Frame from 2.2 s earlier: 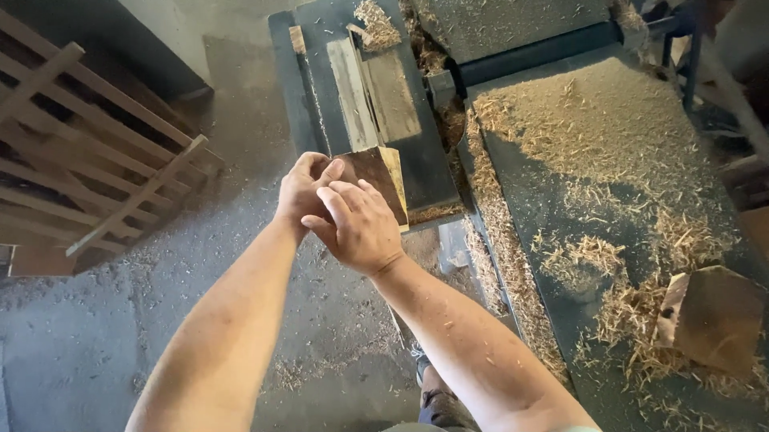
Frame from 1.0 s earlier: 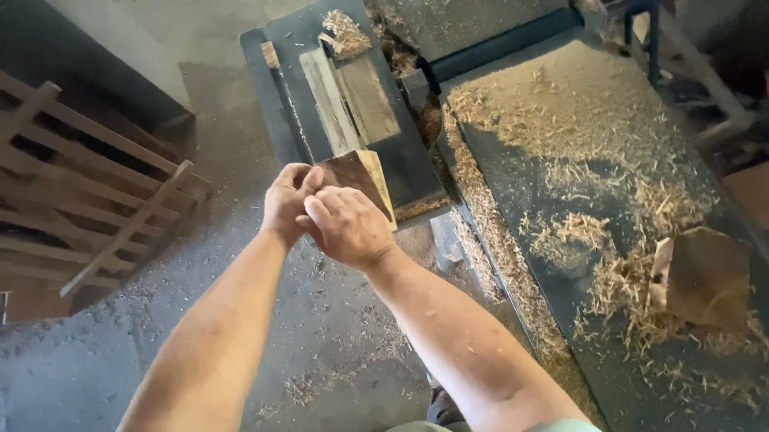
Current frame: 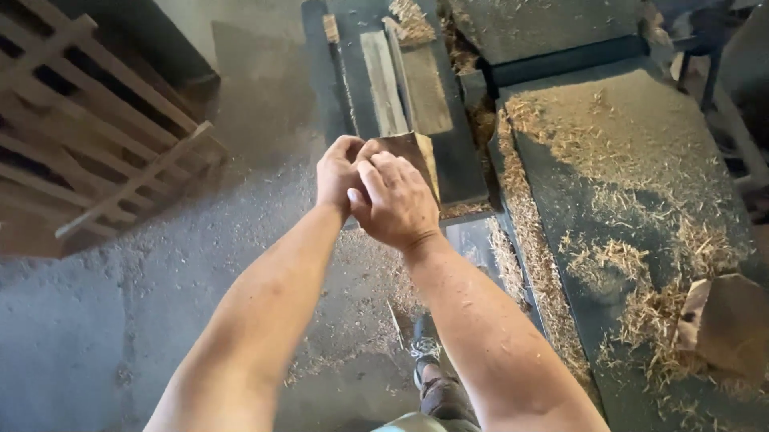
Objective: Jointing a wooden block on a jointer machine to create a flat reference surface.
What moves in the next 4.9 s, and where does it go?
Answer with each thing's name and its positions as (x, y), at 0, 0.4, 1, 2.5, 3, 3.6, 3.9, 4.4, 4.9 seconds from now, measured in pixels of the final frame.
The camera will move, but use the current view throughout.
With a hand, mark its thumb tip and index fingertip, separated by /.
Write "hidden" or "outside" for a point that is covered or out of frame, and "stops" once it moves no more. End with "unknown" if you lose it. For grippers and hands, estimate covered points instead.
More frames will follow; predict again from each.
dark wooden block with pale cut edges: (396, 172) (393, 171) (392, 164) (382, 157) (377, 155) (371, 153) (364, 152) (378, 148) (380, 146)
left hand: (378, 144)/(370, 148) (374, 141)/(368, 148) (374, 139)/(367, 145) (370, 126)/(363, 135) (365, 124)/(362, 134) (360, 121)/(359, 131) (356, 119)/(356, 133) (363, 116)/(360, 125) (365, 115)/(360, 123)
right hand: (351, 191)/(363, 162) (349, 193)/(359, 162) (349, 187)/(358, 156) (344, 174)/(353, 143) (347, 172)/(352, 142) (343, 170)/(346, 138) (331, 166)/(339, 137) (345, 164)/(350, 131) (345, 162)/(351, 129)

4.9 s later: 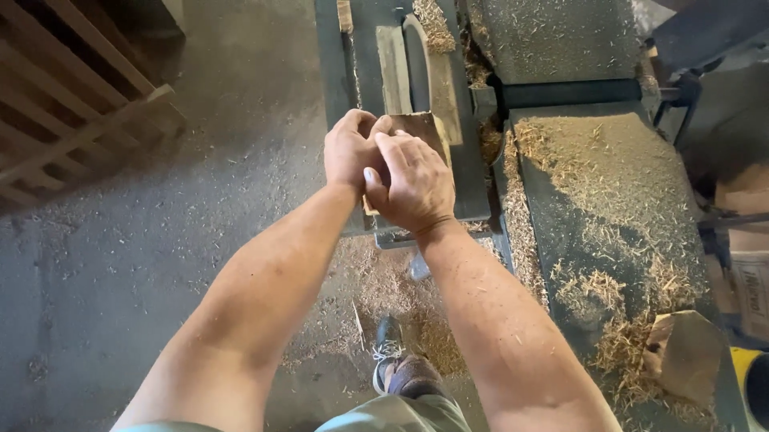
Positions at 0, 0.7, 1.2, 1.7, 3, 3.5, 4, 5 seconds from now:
dark wooden block with pale cut edges: (404, 156) (407, 152) (405, 150) (404, 147) (400, 137) (396, 139) (408, 138) (412, 142)
left hand: (389, 120)/(379, 127) (390, 117)/(380, 124) (387, 112)/(377, 119) (388, 111)/(379, 117) (385, 101)/(376, 111) (379, 99)/(374, 114) (391, 102)/(380, 111) (387, 103)/(375, 106)
right hand: (368, 170)/(379, 135) (367, 167)/(378, 131) (366, 164)/(376, 129) (365, 160)/(377, 125) (364, 150)/(377, 116) (362, 145)/(372, 114) (365, 144)/(378, 112) (361, 129)/(384, 101)

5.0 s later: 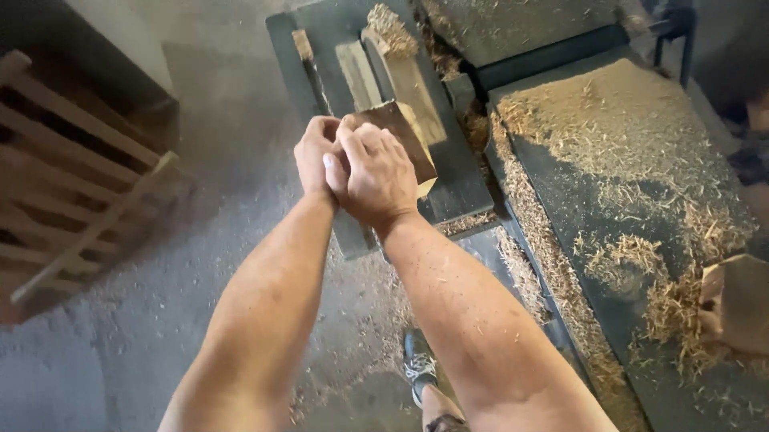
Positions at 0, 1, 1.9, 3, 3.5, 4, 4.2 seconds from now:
dark wooden block with pale cut edges: (384, 154) (367, 153) (363, 151) (364, 146) stops
left hand: (351, 123)/(342, 127) (343, 121)/(341, 130) (336, 115)/(337, 129) (340, 113)/(338, 122) stops
right hand: (328, 156)/(343, 122) (322, 158)/(331, 137) (320, 155)/(326, 133) (322, 153)/(327, 130) (321, 151)/(328, 127) stops

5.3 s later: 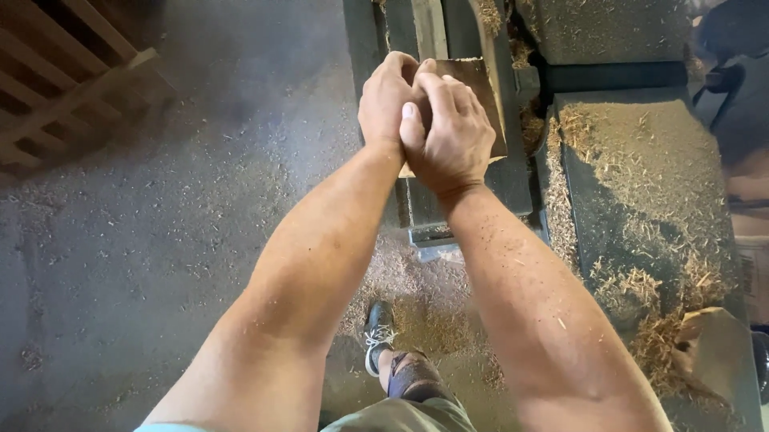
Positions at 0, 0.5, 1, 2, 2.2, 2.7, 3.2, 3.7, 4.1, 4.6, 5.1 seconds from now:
dark wooden block with pale cut edges: (449, 113) (450, 110) (450, 110) (447, 105) (448, 105) (448, 101) (448, 97) (449, 94) (449, 86) stops
left hand: (429, 61)/(420, 78) (429, 59)/(420, 77) (428, 58)/(418, 77) (425, 53)/(418, 71) (425, 52)/(418, 70) (425, 50)/(418, 68) (430, 48)/(419, 59) (430, 44)/(417, 55) (428, 39)/(418, 51) (433, 37)/(420, 46) (434, 34)/(415, 41)
right hand: (411, 106)/(421, 80) (410, 104)/(420, 77) (412, 104)/(418, 77) (409, 98)/(419, 71) (409, 98)/(419, 70) (410, 96)/(417, 67) (405, 87)/(419, 59) (404, 84)/(417, 59) (405, 78)/(417, 51) (408, 69)/(424, 39) (409, 66)/(427, 38)

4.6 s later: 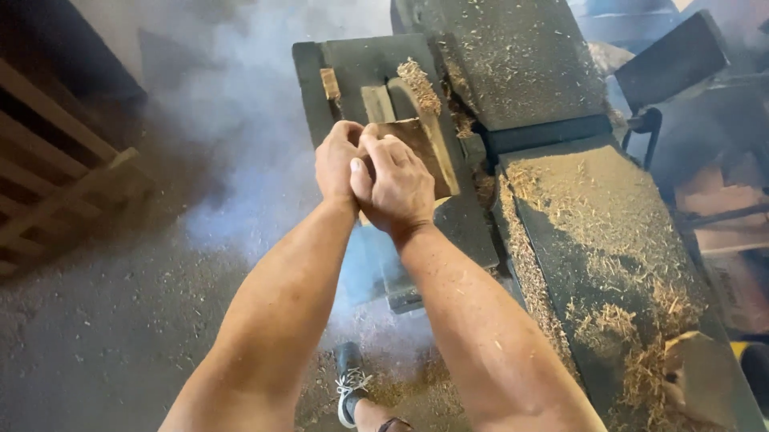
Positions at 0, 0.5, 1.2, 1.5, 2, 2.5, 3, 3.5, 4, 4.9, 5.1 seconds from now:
dark wooden block with pale cut edges: (399, 166) (401, 164) (402, 157) (401, 158) (399, 157) (398, 154) (397, 152) (393, 156) (389, 152) (374, 149) (376, 148)
left hand: (374, 128)/(366, 135) (376, 125)/(362, 130) (376, 126)/(364, 129) (375, 124)/(362, 132) (374, 122)/(361, 131) (372, 119)/(360, 128) (370, 119)/(359, 125) (361, 124)/(348, 127) (359, 124)/(349, 125) (357, 114)/(349, 123) (358, 113)/(350, 123)
right hand: (354, 160)/(365, 134) (355, 157)/(368, 132) (361, 145)/(372, 130) (357, 150)/(369, 130) (354, 150)/(367, 129) (353, 148)/(365, 127) (353, 145)/(365, 124) (369, 142)/(381, 124) (346, 139)/(356, 125) (335, 140)/(343, 117) (334, 139)/(343, 116)

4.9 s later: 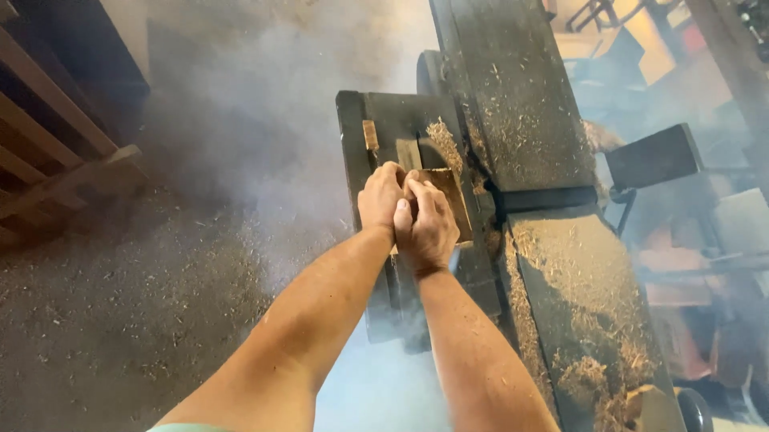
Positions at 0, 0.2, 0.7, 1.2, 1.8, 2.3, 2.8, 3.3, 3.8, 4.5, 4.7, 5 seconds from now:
dark wooden block with pale cut edges: (429, 209) (429, 207) (427, 197) (425, 190) (421, 177) (420, 172) (422, 167) (421, 168) (422, 194) (428, 219) stops
left hand: (413, 173)/(401, 177) (413, 172)/(401, 176) (413, 164)/(400, 171) (412, 156)/(399, 162) (411, 142)/(398, 148) (406, 138)/(396, 141) (407, 138)/(400, 138) (404, 142)/(401, 141) (409, 165)/(406, 160) (409, 194)/(409, 186) stops
right hand: (403, 202)/(412, 182) (402, 200)/(411, 181) (400, 193)/(410, 174) (399, 184)/(408, 165) (397, 169)/(406, 151) (394, 159)/(403, 143) (397, 155)/(406, 141) (398, 156)/(407, 142) (402, 182)/(410, 166) (404, 211)/(414, 193) stops

